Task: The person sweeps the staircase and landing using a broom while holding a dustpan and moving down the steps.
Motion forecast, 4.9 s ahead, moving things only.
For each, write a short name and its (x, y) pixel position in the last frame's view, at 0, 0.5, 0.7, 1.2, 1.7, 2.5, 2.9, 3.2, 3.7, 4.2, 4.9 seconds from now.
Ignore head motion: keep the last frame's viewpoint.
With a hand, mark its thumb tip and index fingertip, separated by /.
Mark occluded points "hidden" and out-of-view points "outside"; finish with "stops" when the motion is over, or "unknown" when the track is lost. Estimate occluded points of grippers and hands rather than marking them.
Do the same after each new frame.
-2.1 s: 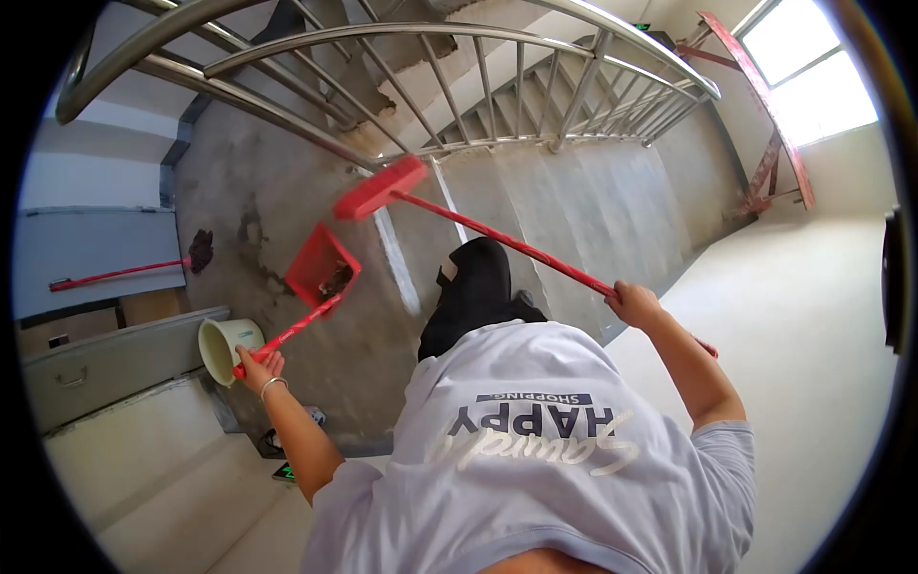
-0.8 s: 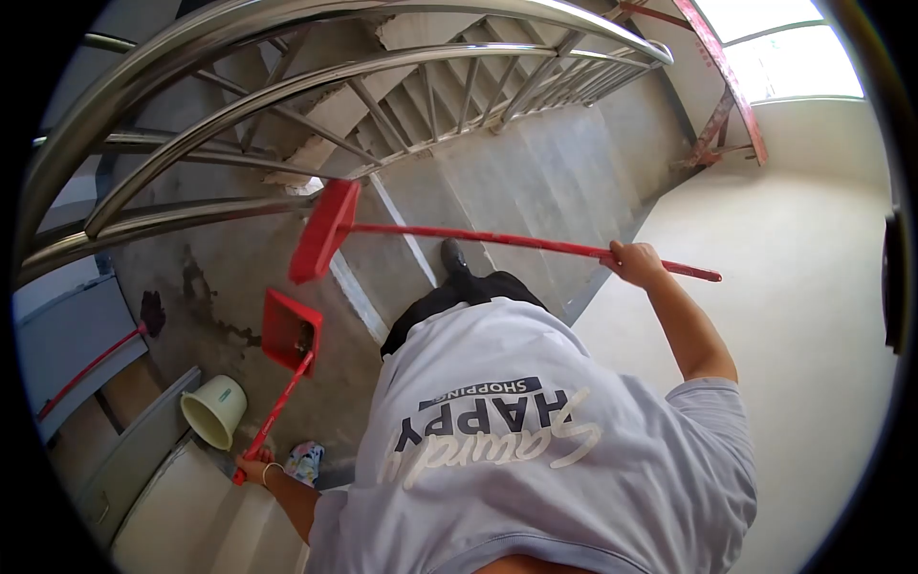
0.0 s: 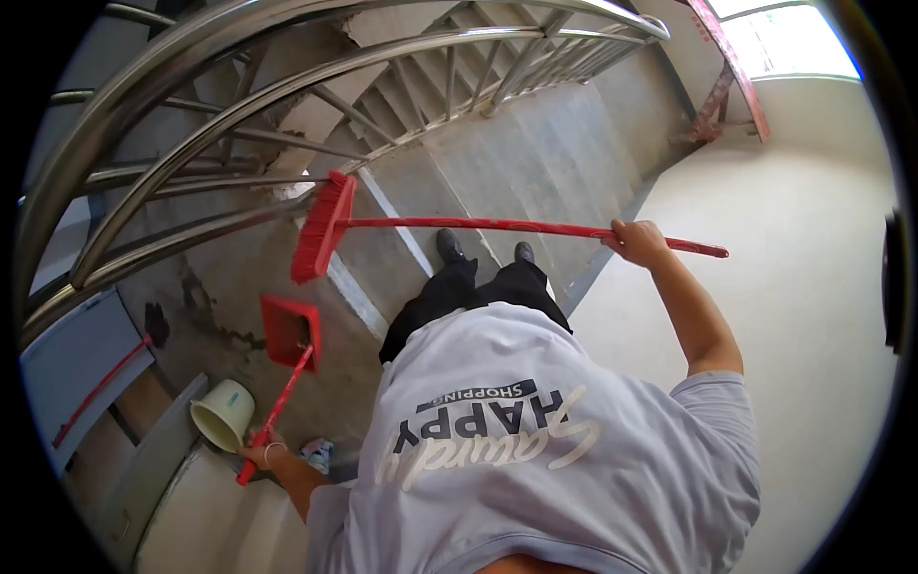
red broom: (480, 224) (602, 164) (569, 194) (597, 162) (585, 195) (603, 154) (615, 148) (608, 132) (651, 166) (731, 182) (688, 147)
red long-handled dustpan: (291, 333) (312, 299) (333, 300) (368, 289) (401, 272) (475, 178) (497, 147) (496, 144) (545, 134) (654, 92) (652, 90)
left hand: (236, 447)/(250, 441) (265, 456)/(281, 447) (281, 451)/(298, 441) (310, 462)/(328, 450) (331, 441)/(352, 431) (361, 308)/(383, 309) (400, 235)/(415, 249) (402, 225)/(417, 239) (500, 193)/(507, 209) (628, 72)/(628, 92) (635, 86)/(636, 97)
right hand: (611, 239)/(626, 236) (658, 202)/(669, 205) (651, 222)/(661, 220) (632, 182)/(639, 183) (645, 209)/(653, 207) (640, 177)/(647, 179) (668, 174)/(676, 177) (655, 154)/(662, 155) (678, 187)/(684, 195) (742, 213)/(743, 225) (712, 180)/(715, 186)

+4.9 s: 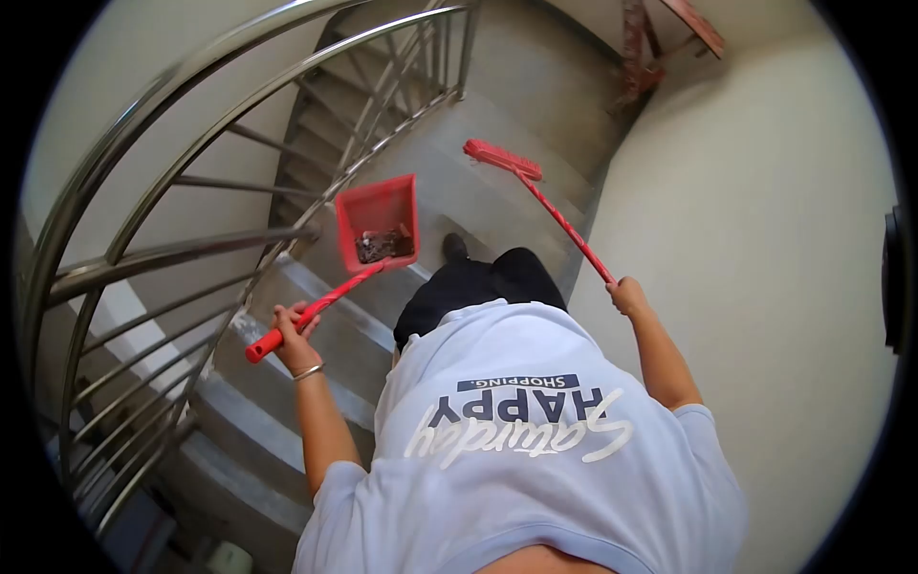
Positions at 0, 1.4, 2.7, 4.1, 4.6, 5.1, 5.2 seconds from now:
red broom: (565, 227) (461, 220) (445, 230) (471, 188) (479, 161) (404, 281) (382, 297)
red long-handled dustpan: (377, 224) (376, 400) (378, 396) (381, 387) (383, 387) (373, 409) (373, 413)
left hand: (273, 313)/(289, 323) (390, 508)/(396, 507) (395, 503)/(400, 503) stops
right hand: (611, 290)/(619, 298) (547, 220)/(561, 212) (543, 220)/(557, 211) (537, 185)/(551, 176) (546, 173)/(559, 169) (516, 229)/(531, 216) (477, 237)/(489, 219)

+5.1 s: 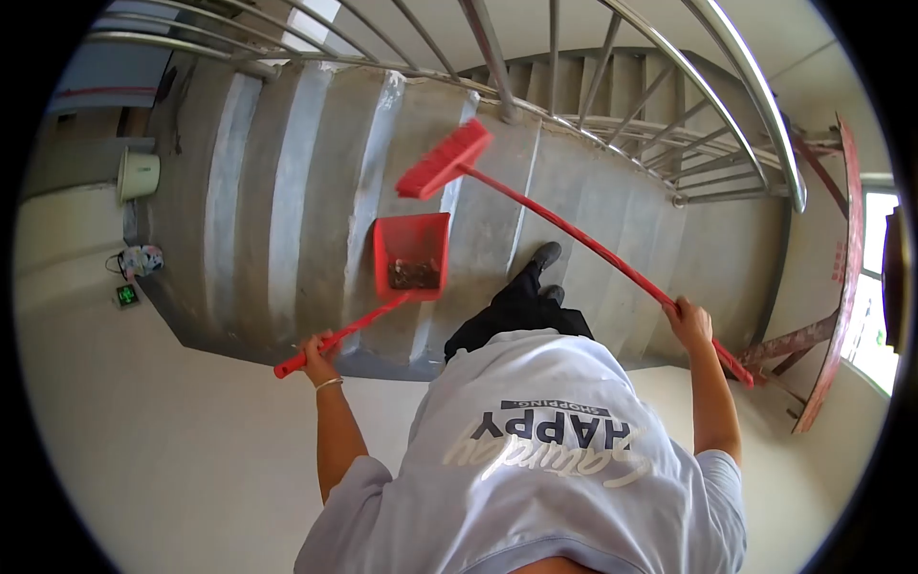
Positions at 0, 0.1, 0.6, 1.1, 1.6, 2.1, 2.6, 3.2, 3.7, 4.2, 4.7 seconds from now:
red broom: (567, 228) (549, 213) (450, 148) (391, 150) (439, 201) (292, 131) (263, 108) (289, 62) (275, 59) (245, 84) (246, 78)
red long-handled dustpan: (412, 257) (408, 259) (367, 254) (351, 232) (354, 226) (345, 249) (333, 246) (348, 227) (346, 227) (337, 256) (329, 259)
left hand: (313, 337)/(316, 344) (313, 336)/(317, 343) (304, 324)/(313, 332) (323, 269)/(333, 272) (341, 265)/(350, 269) (338, 308)/(346, 311) (330, 296)/(336, 302) (337, 294)/(344, 296) (331, 297)/(338, 299) (339, 300)/(344, 303) (342, 298)/(347, 300)
right hand: (669, 305)/(680, 311) (657, 275)/(672, 278) (570, 182)/(582, 178) (503, 166)/(468, 149) (610, 229)/(598, 202) (373, 91)/(363, 85) (298, 62)/(300, 60) (347, 10)/(348, 12) (308, 25)/(312, 25) (270, 40)/(280, 39) (263, 44)/(271, 37)

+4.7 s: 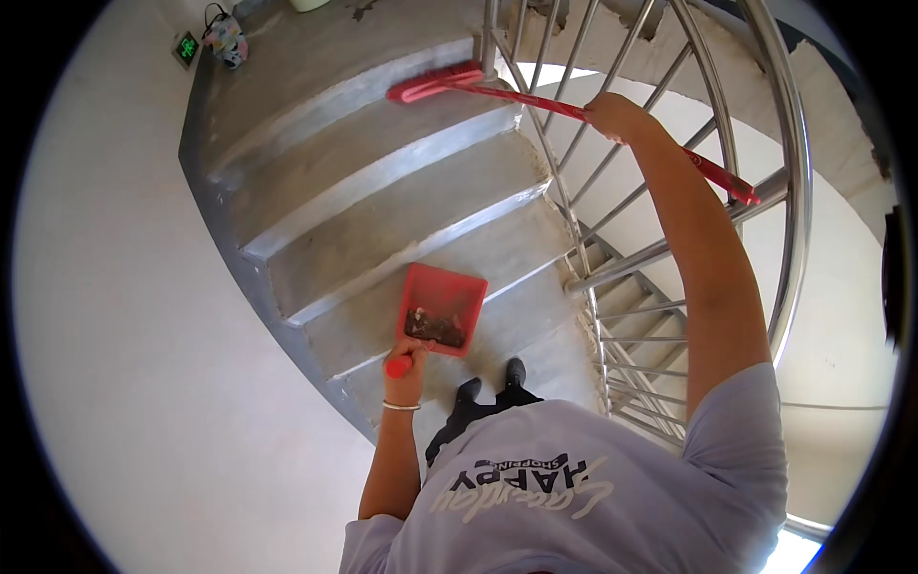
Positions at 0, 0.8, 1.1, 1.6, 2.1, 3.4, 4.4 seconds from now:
red broom: (545, 103) (592, 112) (589, 155) (583, 186) (574, 186) (569, 234) (419, 251)
red long-handled dustpan: (442, 309) (450, 312) (454, 314) (454, 320) (450, 319) (448, 315) (368, 351)
left hand: (422, 348)/(423, 352) (426, 348)/(430, 353) (420, 349)/(423, 355) (425, 354)/(427, 357) (426, 358)/(428, 359) (424, 343)/(426, 350) (358, 396)/(363, 398)
right hand: (593, 114)/(594, 112) (673, 137)/(665, 142) (656, 185)/(651, 182) (656, 250)/(649, 241) (644, 252)/(641, 243) (669, 315)/(664, 298) (543, 277)/(534, 258)

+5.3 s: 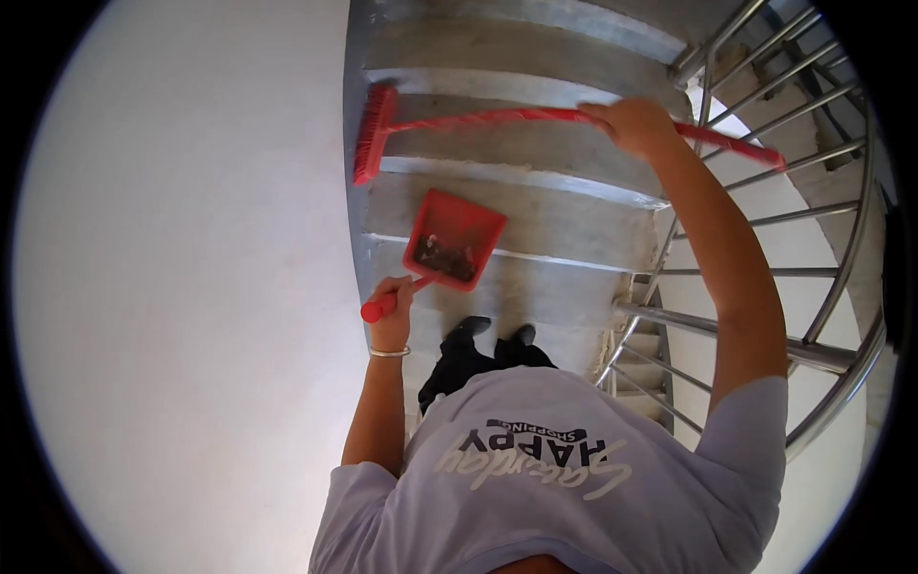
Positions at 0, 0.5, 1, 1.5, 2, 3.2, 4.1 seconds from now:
red broom: (524, 113) (619, 167) (727, 259) (697, 269) (664, 348) (655, 357) (607, 346)
red long-handled dustpan: (455, 240) (468, 242) (557, 245) (604, 258) (608, 265) (562, 292) (565, 288)
left hand: (408, 286)/(410, 285) (418, 284)/(421, 285) (500, 259)/(494, 266) (578, 257)/(568, 266) (593, 259)/(581, 271) (505, 267)/(497, 274) (484, 267)/(479, 278)
right hand: (606, 121)/(591, 106) (702, 206)/(695, 191) (759, 327)/(759, 314) (704, 357)/(710, 341) (677, 463)/(686, 444) (643, 432)/(653, 417) (586, 417)/(600, 402)

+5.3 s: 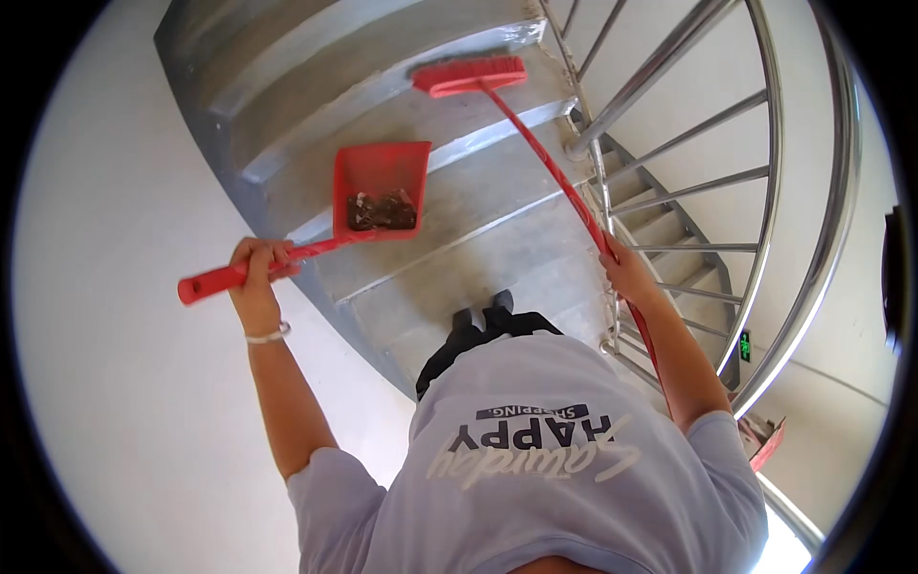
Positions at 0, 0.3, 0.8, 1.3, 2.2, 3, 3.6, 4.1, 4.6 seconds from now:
red broom: (559, 175) (483, 183) (382, 208) (517, 147) (571, 234) (595, 255) (625, 214) (570, 248) (561, 240)
red long-handled dustpan: (380, 191) (350, 262) (332, 266) (354, 235) (475, 164) (499, 179) (427, 222) (416, 223) (410, 226)
left hand: (264, 244)/(272, 253) (280, 331)/(288, 333) (299, 313)/(304, 314) (334, 282)/(336, 286) (459, 181)/(457, 194) (461, 185)/(459, 198) (360, 250)/(362, 259) (346, 255)/(346, 267) (334, 257)/(334, 266)
right hand: (601, 257)/(602, 231) (526, 244)/(528, 217) (431, 238)/(432, 218) (581, 209)/(579, 191) (623, 338)/(626, 312) (609, 371)/(621, 347) (651, 263)/(656, 260) (604, 326)/(607, 314) (584, 327)/(588, 299)

